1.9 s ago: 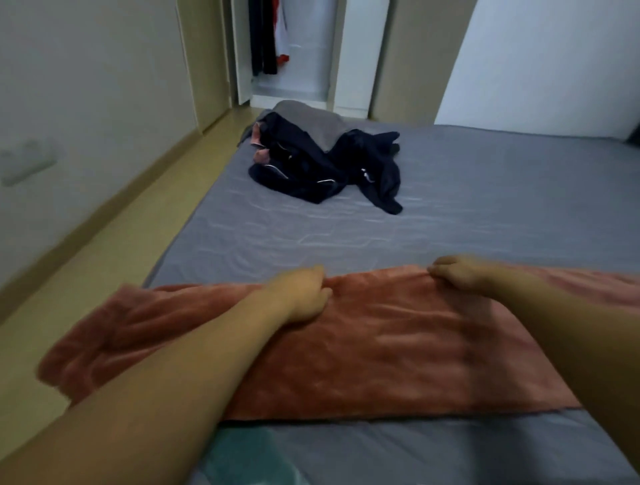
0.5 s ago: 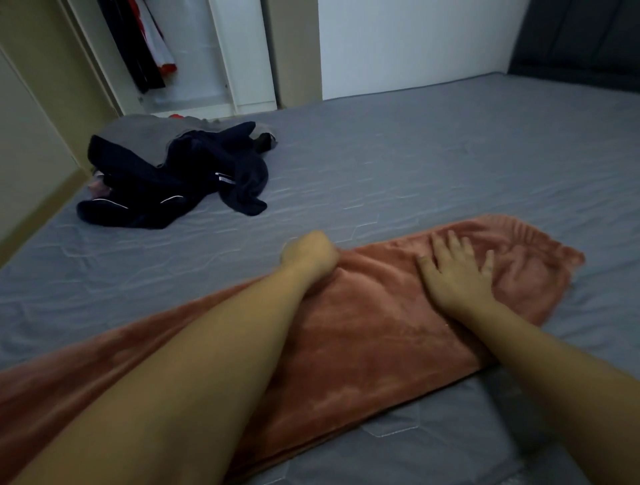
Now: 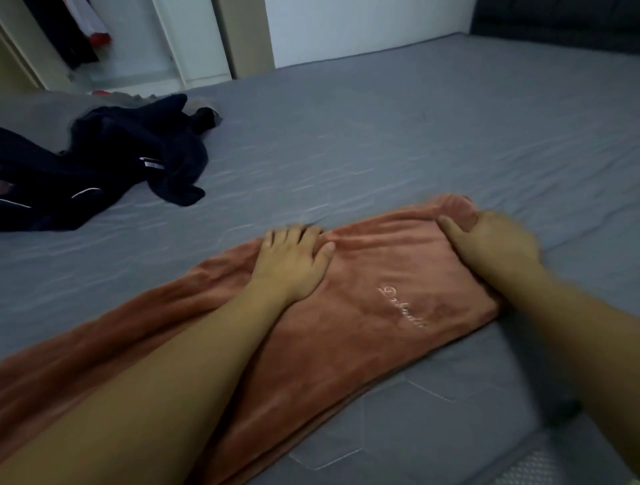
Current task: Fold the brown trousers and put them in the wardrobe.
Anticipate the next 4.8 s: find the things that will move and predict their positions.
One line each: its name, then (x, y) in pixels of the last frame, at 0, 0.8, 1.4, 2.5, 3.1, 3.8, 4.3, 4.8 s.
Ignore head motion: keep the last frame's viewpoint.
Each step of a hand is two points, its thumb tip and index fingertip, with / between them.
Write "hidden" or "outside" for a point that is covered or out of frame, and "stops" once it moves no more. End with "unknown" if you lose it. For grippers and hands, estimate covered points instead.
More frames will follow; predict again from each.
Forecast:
brown fleece trousers: (305, 340) (204, 396) (136, 419) (195, 428) (168, 423) outside (14, 457) (366, 299)
left hand: (328, 246)/(316, 228) (172, 307)/(147, 316) outside/(3, 371) (182, 385)/(184, 381) (84, 368)/(80, 334) outside outside (423, 138)/(417, 152)
right hand: (444, 215)/(484, 227) (253, 284)/(283, 245) (229, 275)/(228, 234) (327, 329)/(320, 312) (308, 283)/(347, 254) outside (170, 300)/(162, 298) (462, 202)/(454, 175)

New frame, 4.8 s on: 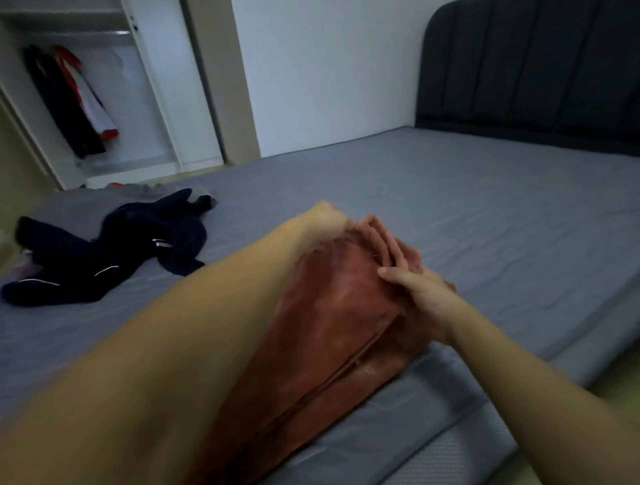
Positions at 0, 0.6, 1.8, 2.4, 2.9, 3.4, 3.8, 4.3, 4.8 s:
brown fleece trousers: (325, 335) (330, 357) (279, 371) (279, 355) (364, 291) (349, 303) (172, 229) hidden hidden
left hand: (354, 228)/(350, 237) (332, 286)/(318, 308) (229, 353)/(233, 364) (177, 397)/(202, 371) (363, 220)/(348, 235) (332, 254)/(341, 273) (142, 182)/(163, 201) unknown
right hand: (376, 267)/(375, 249) (455, 270)/(454, 287) (291, 357)/(288, 318) (240, 457)/(239, 411) (434, 253)/(419, 252) (374, 262)/(367, 274) (197, 161)/(192, 187) unknown

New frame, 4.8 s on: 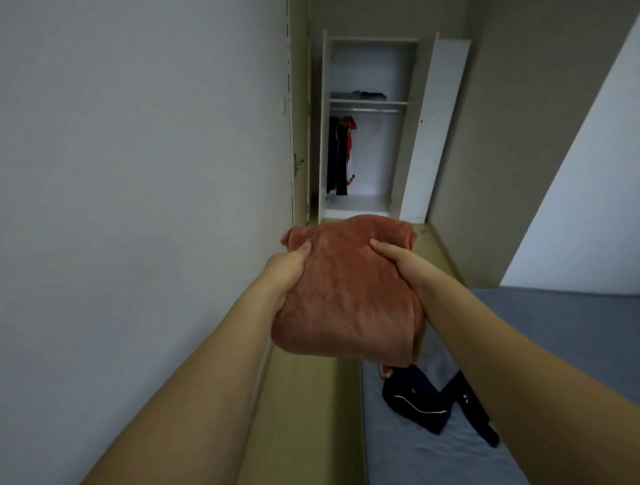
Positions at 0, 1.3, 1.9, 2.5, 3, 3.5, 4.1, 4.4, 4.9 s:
brown fleece trousers: (348, 292) (340, 121) (350, 103) (355, 87) (347, 92) (340, 100) (346, 94) (346, 94) hidden
left hand: (311, 239)/(306, 258) (334, 106)/(333, 114) (345, 92)/(343, 97) (350, 78)/(348, 79) (341, 82)/(336, 80) (338, 94)/(336, 93) (352, 79)/(351, 76) (373, 83)/(373, 80) (403, 96)/(407, 91)
right hand: (368, 243)/(362, 254) (353, 108)/(353, 117) (360, 94)/(360, 100) (363, 83)/(361, 84) (355, 87)/(354, 88) (346, 94)/(345, 93) (363, 87)/(365, 86) (379, 88)/(384, 84) (407, 101)/(414, 97)

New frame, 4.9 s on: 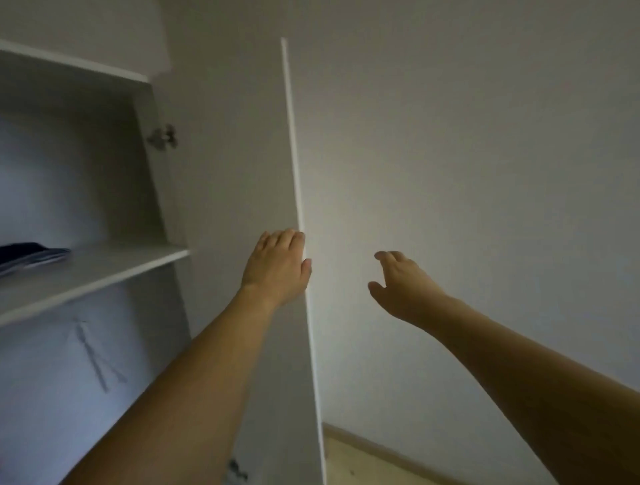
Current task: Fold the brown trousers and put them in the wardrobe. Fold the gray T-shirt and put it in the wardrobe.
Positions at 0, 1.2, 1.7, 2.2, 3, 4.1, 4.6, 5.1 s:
left hand: (307, 259)/(300, 235) outside outside unknown

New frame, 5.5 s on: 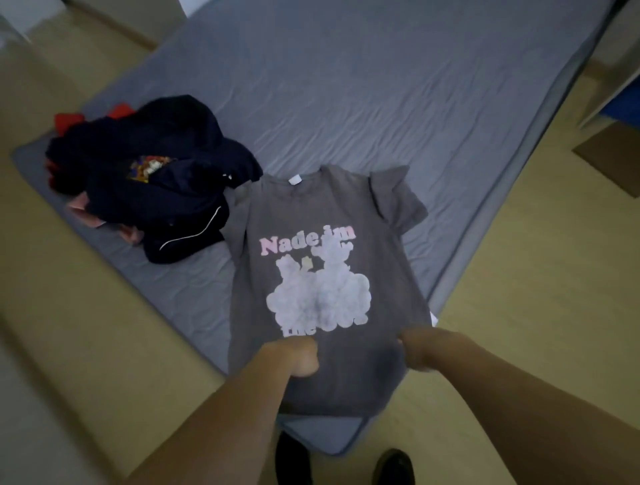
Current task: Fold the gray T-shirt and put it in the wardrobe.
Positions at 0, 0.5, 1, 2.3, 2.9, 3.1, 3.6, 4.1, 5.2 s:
gray printed T-shirt: (320, 290) (310, 289) (302, 272) (296, 264) (298, 263) (299, 261) (325, 268) (354, 253) (335, 262)
left hand: (307, 361)/(302, 363) (243, 264)/(236, 253) (213, 232)/(209, 232) (227, 225)/(230, 222) (225, 199)/(229, 200) (252, 213)/(248, 201) (298, 239)/(290, 223) (378, 182)/(376, 183) (356, 203)/(358, 191)
right hand: (407, 357)/(401, 340) (294, 253)/(293, 232) (268, 233)/(267, 214) (259, 218)/(261, 225) (280, 207)/(276, 196) (279, 212)/(278, 195) (355, 212)/(369, 200) (412, 211)/(415, 210) (372, 232)/(377, 213)

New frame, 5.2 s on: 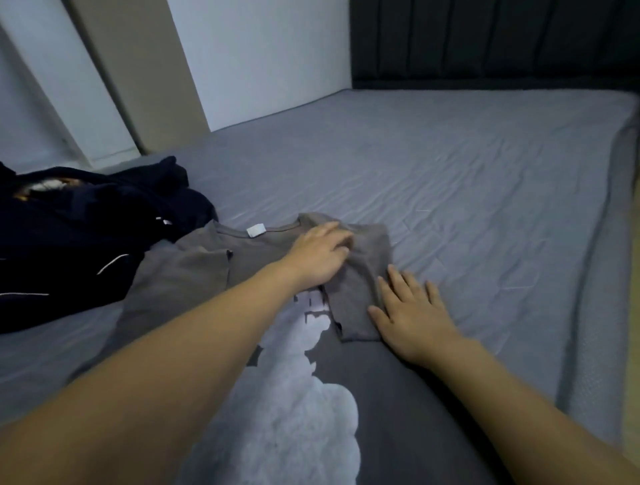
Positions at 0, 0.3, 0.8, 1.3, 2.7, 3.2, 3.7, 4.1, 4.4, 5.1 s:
gray printed T-shirt: (300, 370) (294, 351) (276, 340) (252, 353) (258, 426) outside (260, 458) (251, 444) (259, 414) (293, 339)
left hand: (341, 252)/(347, 238) (321, 250)/(319, 232) (207, 236)/(213, 230) (200, 243)/(209, 244) (200, 339)/(203, 307) outside (148, 444)/(141, 444) outside (112, 380)/(131, 381) (135, 265)/(142, 265)
right hand: (370, 300)/(379, 270) (347, 255)/(370, 229) (322, 217)/(314, 213) (292, 227)/(299, 216) (286, 330)/(292, 292) (252, 430)/(262, 377) (178, 476)/outside outside/(235, 455) outside (401, 238)/(404, 235)

